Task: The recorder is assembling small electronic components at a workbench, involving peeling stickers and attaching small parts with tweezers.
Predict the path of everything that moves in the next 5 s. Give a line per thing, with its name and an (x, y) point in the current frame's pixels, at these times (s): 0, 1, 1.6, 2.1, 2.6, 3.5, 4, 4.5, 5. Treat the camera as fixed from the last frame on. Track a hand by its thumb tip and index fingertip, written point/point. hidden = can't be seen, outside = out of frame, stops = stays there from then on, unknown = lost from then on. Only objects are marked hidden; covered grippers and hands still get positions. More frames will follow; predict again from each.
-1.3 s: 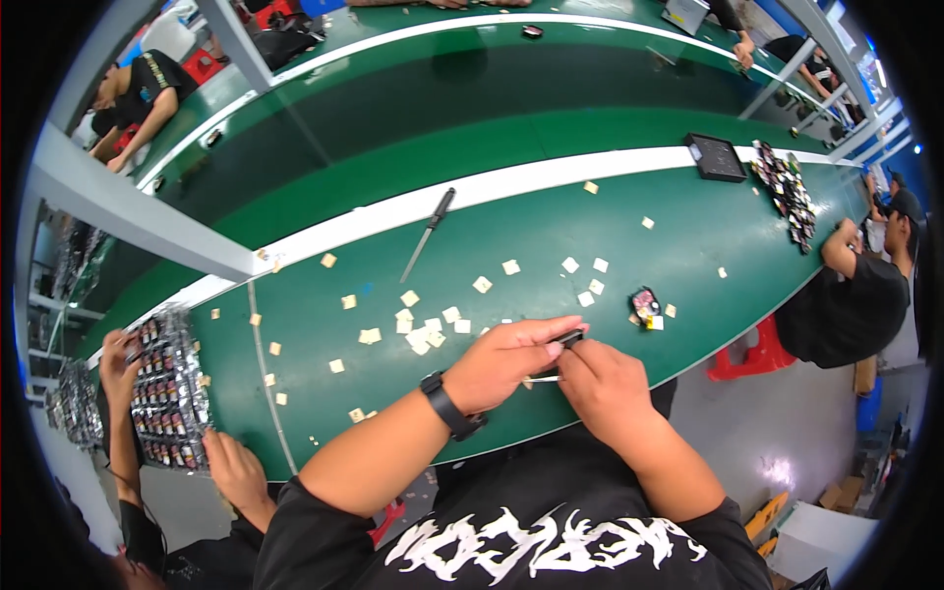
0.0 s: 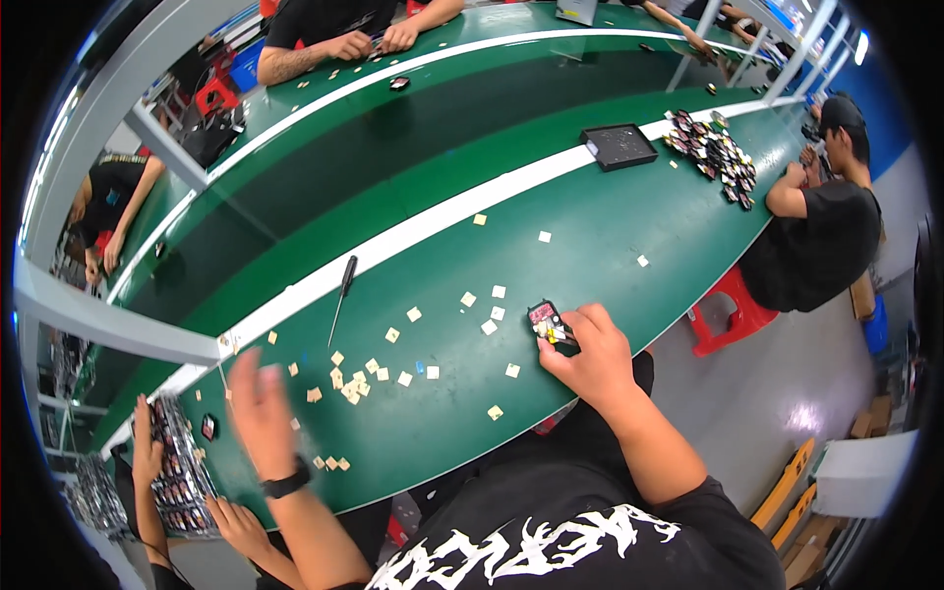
black smartwatch case with silver battery: (550, 324) (451, 376) (453, 377) (452, 377) (445, 378) (449, 378) (440, 382) (446, 378) (267, 409)
metal tweezers: hidden (481, 391) (480, 387) (512, 377) (502, 371) (489, 346) (533, 332) hidden hidden
small yellow sticker backing: hidden hidden (460, 382) (505, 375) (491, 363) (487, 328) (539, 320) (594, 311) hidden
left hand: (270, 370)/(253, 352) (440, 378)/(455, 357) (433, 374)/(456, 357) (436, 372)/(456, 356) (449, 381)/(450, 370) (448, 390)/(450, 371) (447, 383)/(447, 368) (444, 386)/(451, 359) (268, 414)/(257, 390)
right hand: (547, 342)/(565, 318) (481, 400)/(492, 395) (484, 394)/(492, 390) (485, 386)/(501, 383) (468, 385)/(469, 387) (451, 378)/(482, 372) (531, 332)/(528, 362) (610, 300)/(607, 357) (696, 229)/(704, 229)

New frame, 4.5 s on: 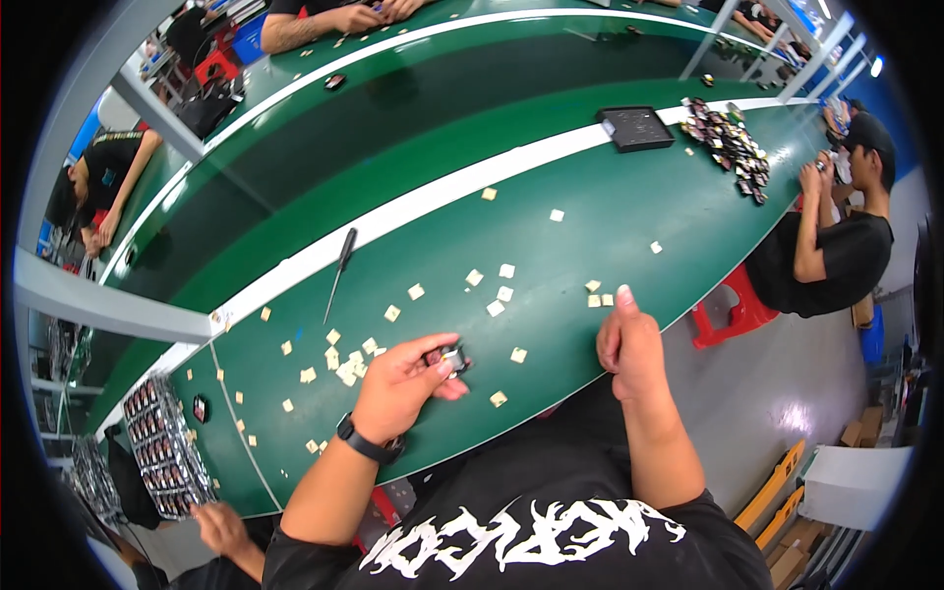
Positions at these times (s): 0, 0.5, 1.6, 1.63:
black smartwatch case with silver battery: (450, 360) (259, 385) (224, 447) (230, 440)
left hand: (447, 368)/(456, 339) (262, 389)/(252, 364) (231, 433)/(225, 425) (229, 436)/(223, 431)
right hand: (626, 289)/(618, 349) (713, 225)/(720, 226) (736, 178)/(744, 180) (736, 179)/(745, 180)

